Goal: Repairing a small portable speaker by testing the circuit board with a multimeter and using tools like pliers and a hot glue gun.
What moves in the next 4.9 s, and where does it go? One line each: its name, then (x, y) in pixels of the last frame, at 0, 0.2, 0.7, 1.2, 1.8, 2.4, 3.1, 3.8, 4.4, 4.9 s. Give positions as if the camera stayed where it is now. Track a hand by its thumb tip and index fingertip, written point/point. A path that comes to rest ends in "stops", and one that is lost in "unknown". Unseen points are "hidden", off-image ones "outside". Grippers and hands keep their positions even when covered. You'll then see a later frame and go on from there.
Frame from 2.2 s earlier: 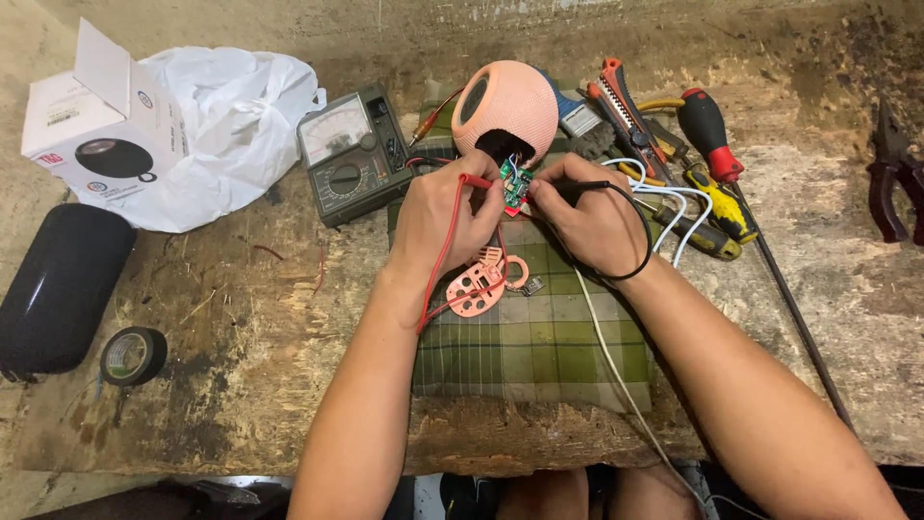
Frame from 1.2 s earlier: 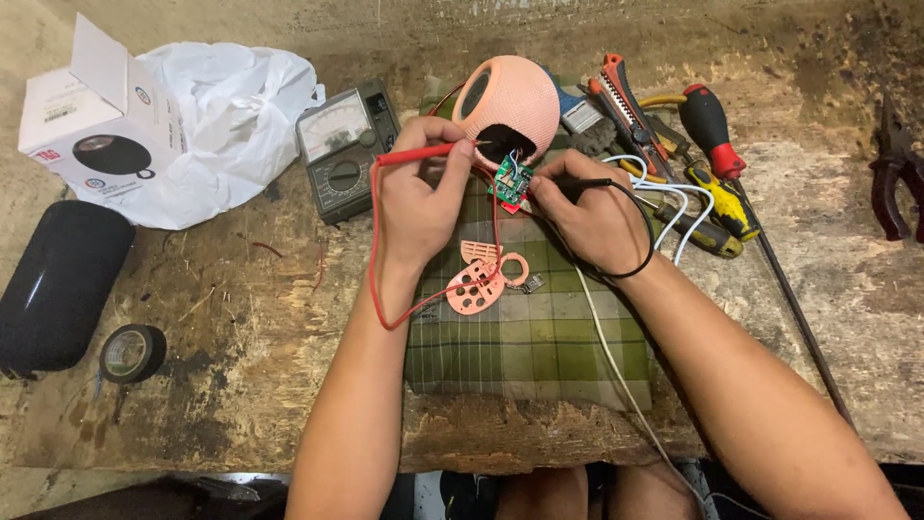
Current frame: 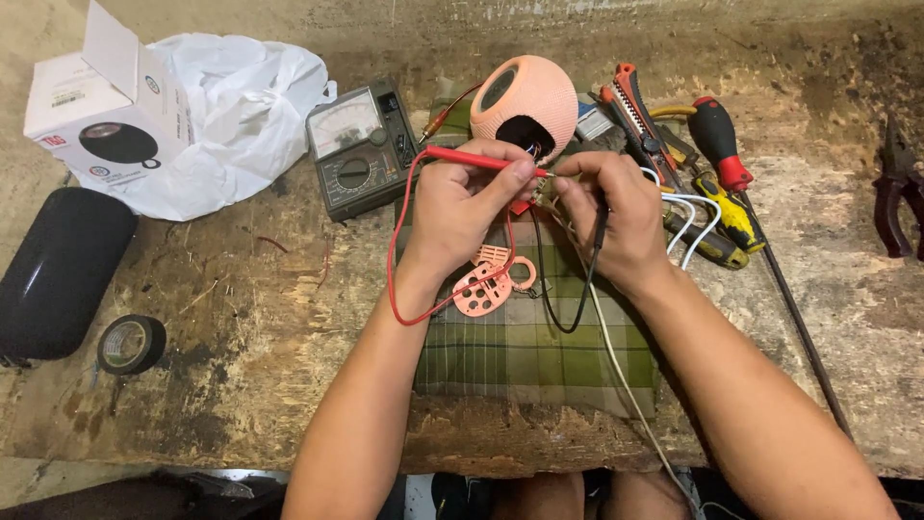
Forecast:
red multimeter probe: (484, 160) (491, 177) (493, 170) (497, 165) (500, 177) (512, 173) (482, 162) (462, 166) (466, 176) (462, 176)
black multimeter probe: (598, 217) (605, 214) (611, 208) (616, 204) (616, 203) (628, 203) (652, 213) (605, 182) (595, 184) (586, 187)
left hand: (527, 165)/(530, 159) (539, 187)/(545, 169) (544, 183)/(537, 148) (536, 169)/(531, 153) (535, 174)/(531, 168) (541, 184)/(535, 158) (521, 151)/(524, 139) (501, 150)/(492, 154) (499, 161)/(497, 162) (498, 173)/(495, 175)
right hand: (559, 179)/(559, 171) (567, 173)/(564, 170) (574, 177)/(567, 177) (579, 169)/(571, 170) (591, 168)/(574, 177) (600, 157)/(585, 172) (625, 148)/(584, 159) (571, 182)/(564, 166) (558, 181)/(552, 181) (546, 190)/(546, 190)

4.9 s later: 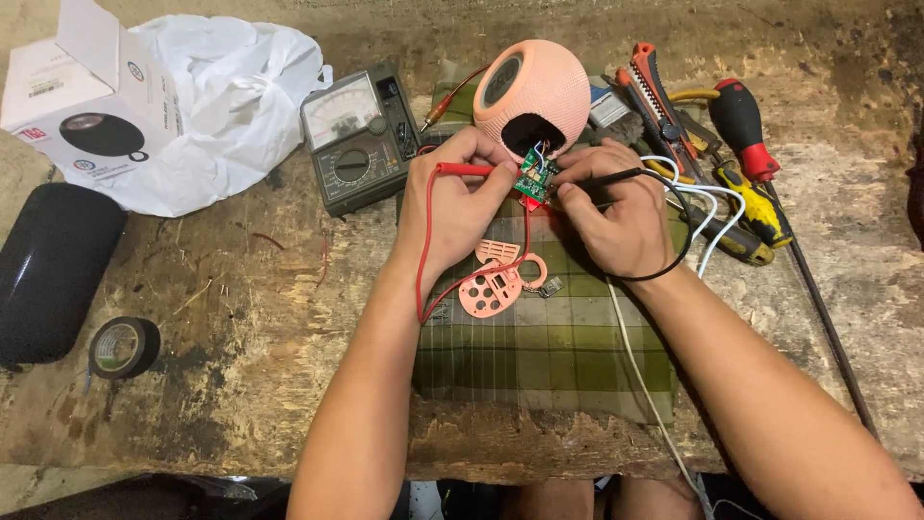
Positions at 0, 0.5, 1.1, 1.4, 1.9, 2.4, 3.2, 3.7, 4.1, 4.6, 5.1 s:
red multimeter probe: (469, 169) (481, 182) (494, 188) stops
left hand: (509, 166)/(506, 168) (521, 189)/(521, 182) (527, 192)/(521, 192) stops

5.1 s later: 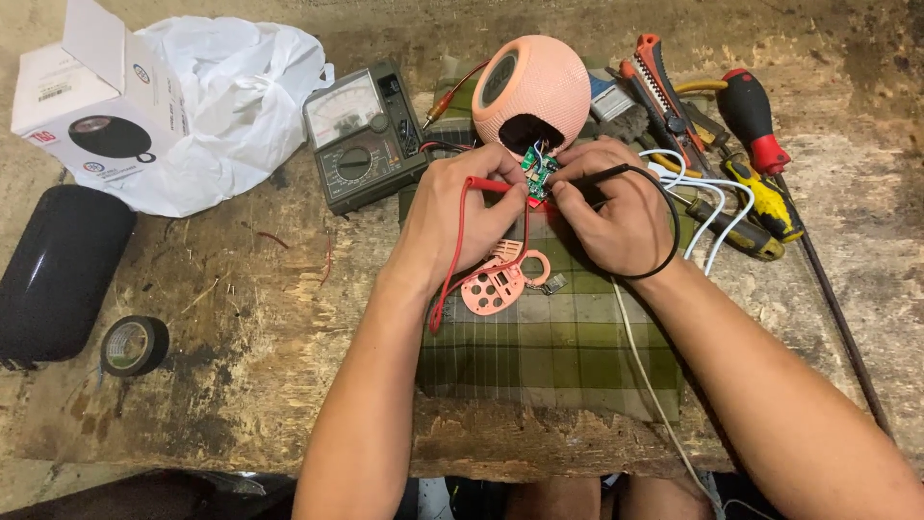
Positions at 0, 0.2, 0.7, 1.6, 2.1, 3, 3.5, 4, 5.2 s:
red multimeter probe: (492, 185) (493, 185) (496, 184) (499, 185) (491, 181) (501, 187) (504, 188) (521, 204) (522, 209)

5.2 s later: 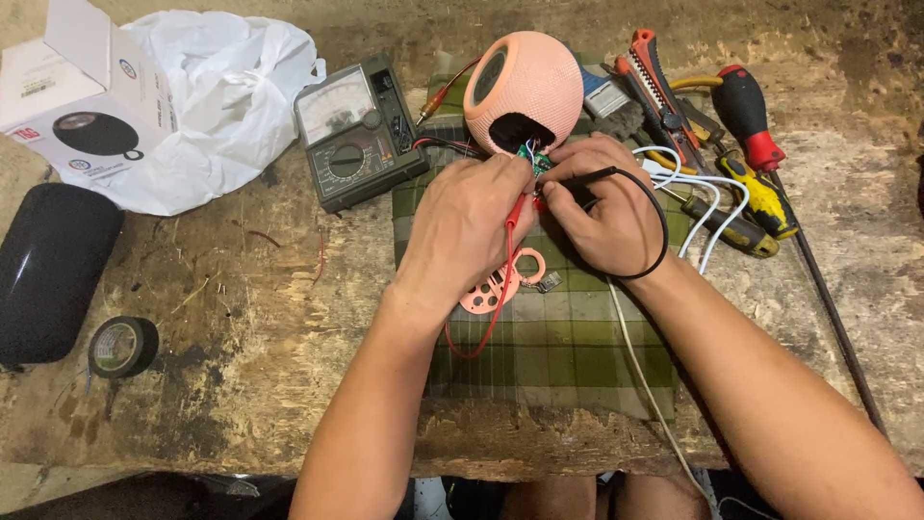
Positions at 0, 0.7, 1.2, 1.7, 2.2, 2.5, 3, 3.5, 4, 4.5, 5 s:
red multimeter probe: (517, 207) (498, 196) (500, 197) (501, 198) (500, 197) (499, 197) (505, 202) (505, 201) (509, 205) (490, 189) (496, 194)
left hand: (533, 196)/(526, 193) (529, 189)/(514, 189) (530, 192)/(515, 188) (529, 194)/(516, 193) (527, 193)/(515, 189) (527, 191)/(515, 189) (532, 199)/(519, 193) (532, 197)/(519, 192) (532, 197)/(519, 196) (519, 181)/(512, 178) (524, 189)/(512, 186)

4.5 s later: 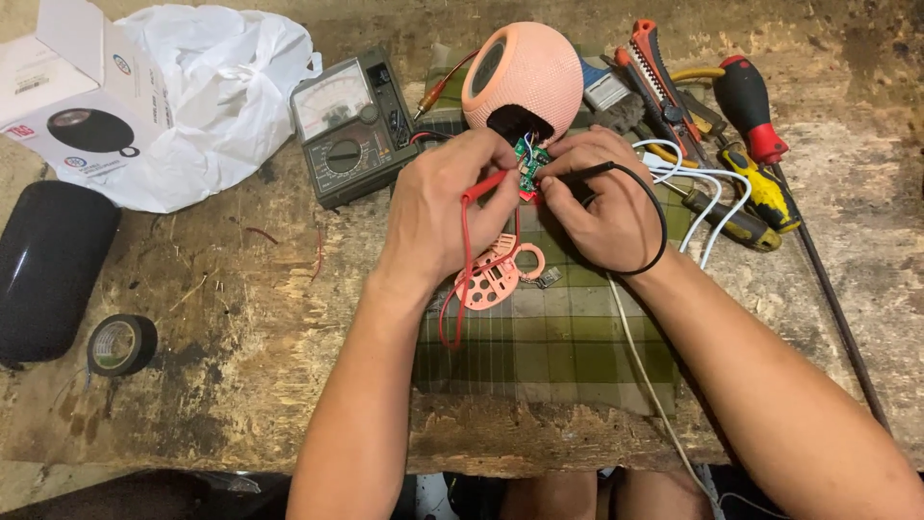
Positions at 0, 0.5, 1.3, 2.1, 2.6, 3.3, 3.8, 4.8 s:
red multimeter probe: (488, 183) (494, 189) (496, 187) (489, 188) (492, 189) (503, 190) (439, 158) (515, 192)
black multimeter probe: (582, 173) (582, 173) (582, 172) (583, 172) (582, 172) (627, 155) (485, 121) (522, 170)
left hand: (517, 175)/(510, 172) (523, 183)/(510, 181) (523, 183)/(513, 180) (518, 184)/(503, 181) (521, 186)/(509, 181) (524, 181)/(535, 145) (456, 131)/(463, 93) (505, 162)/(511, 152)
right hand: (548, 177)/(542, 174) (546, 177)/(543, 173) (547, 176)/(544, 173) (547, 175)/(544, 173) (547, 175)/(544, 174) (585, 151)/(590, 131) (550, 179)/(571, 155) (554, 189)/(555, 174)

